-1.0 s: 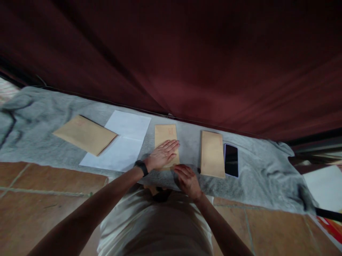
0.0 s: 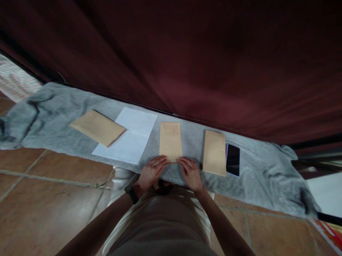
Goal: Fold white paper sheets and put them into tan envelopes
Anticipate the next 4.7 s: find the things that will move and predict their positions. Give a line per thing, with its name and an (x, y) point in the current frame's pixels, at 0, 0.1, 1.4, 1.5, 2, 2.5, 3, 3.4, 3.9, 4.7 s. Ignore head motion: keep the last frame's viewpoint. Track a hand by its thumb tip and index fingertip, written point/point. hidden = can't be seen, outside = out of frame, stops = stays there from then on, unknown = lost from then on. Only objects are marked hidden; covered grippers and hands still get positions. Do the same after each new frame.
left hand: (165, 166)/(169, 162) (165, 165)/(168, 162) (163, 160)/(163, 162) (163, 160)/(164, 161) (170, 171)/(175, 164) (169, 174)/(174, 163) (168, 173)/(172, 162) (166, 174)/(166, 161) (171, 173)/(175, 160) (168, 174)/(173, 160)
right hand: (183, 166)/(178, 162) (181, 166)/(177, 162) (181, 160)/(179, 160) (180, 160)/(179, 160) (181, 160)/(180, 160) (170, 169)/(168, 159) (170, 171)/(172, 159) (175, 171)/(177, 158) (174, 169)/(174, 158) (169, 170)/(170, 158)

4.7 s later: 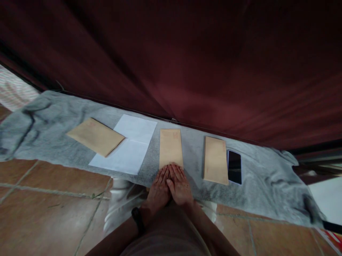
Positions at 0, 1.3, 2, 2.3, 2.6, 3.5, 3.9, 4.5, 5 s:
left hand: (169, 184)/(174, 169) (186, 158)/(185, 146) (178, 148)/(180, 139) (176, 158)/(179, 148) (175, 152)/(179, 143) (175, 168)/(181, 159) (166, 169)/(171, 159) (159, 169)/(159, 156) (159, 169)/(160, 157)

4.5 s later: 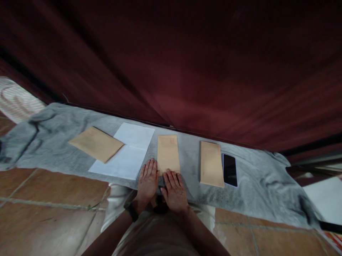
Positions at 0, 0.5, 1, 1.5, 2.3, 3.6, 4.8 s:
left hand: (157, 173)/(157, 161) (157, 174)/(157, 162) (160, 172)/(156, 159) (171, 165)/(167, 156) (166, 171)/(165, 159) (179, 162)/(185, 156) (177, 197)/(178, 185)
right hand: (163, 188)/(165, 173) (169, 186)/(170, 173) (170, 186)/(169, 174) (181, 170)/(177, 168) (177, 186)/(173, 176) (178, 188)/(172, 177) (171, 183)/(165, 175)

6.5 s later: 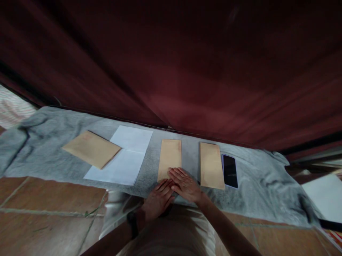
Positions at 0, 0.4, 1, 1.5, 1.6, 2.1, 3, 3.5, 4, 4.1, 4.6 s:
left hand: (174, 198)/(177, 188) (171, 172)/(176, 163) (179, 163)/(183, 156) (175, 189)/(181, 177) (173, 194)/(179, 179) (168, 199)/(173, 183) (181, 186)/(182, 172) (184, 163)/(182, 152) (184, 164)/(182, 153) (183, 168)/(182, 156) (179, 189)/(181, 175)
right hand: (172, 187)/(168, 174) (171, 201)/(168, 183) (173, 199)/(169, 187) (176, 196)/(170, 190) (177, 194)/(171, 189) (177, 194)/(172, 183) (183, 192)/(178, 182) stops

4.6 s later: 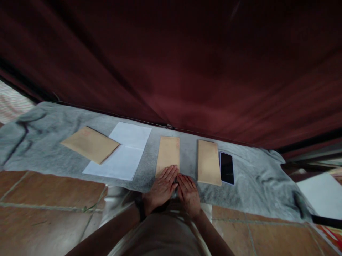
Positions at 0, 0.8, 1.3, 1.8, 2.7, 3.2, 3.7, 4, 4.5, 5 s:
left hand: (176, 184)/(179, 171) (177, 195)/(176, 179) (178, 195)/(179, 178) (179, 195)/(179, 178) (160, 179)/(161, 166) (160, 173)/(157, 164) (163, 173)/(160, 173) (162, 174)/(159, 173) (156, 173)/(157, 171) (179, 159)/(182, 151)
right hand: (181, 188)/(176, 177) (178, 174)/(176, 165) (177, 157)/(176, 149) (180, 172)/(176, 162) (180, 176)/(178, 174) (175, 174)/(176, 175) (175, 177)/(175, 177) (182, 178)/(180, 172) (178, 192)/(171, 181) (178, 191)/(171, 181)

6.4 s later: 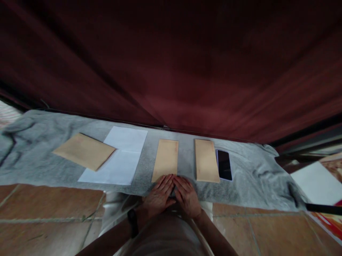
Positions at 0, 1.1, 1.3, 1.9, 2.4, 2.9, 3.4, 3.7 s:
left hand: (176, 202)/(176, 182) (176, 203)/(176, 184) (176, 203)/(177, 184) (174, 199)/(176, 184) (176, 201)/(176, 187) (172, 203)/(173, 188) (172, 194)/(172, 180) (175, 189)/(177, 175)
right hand: (178, 192)/(173, 180) (175, 162)/(174, 154) (175, 158)/(174, 150) (161, 156)/(163, 147) (160, 174)/(156, 166) (170, 192)/(167, 178) (175, 196)/(171, 183) (177, 195)/(172, 184)

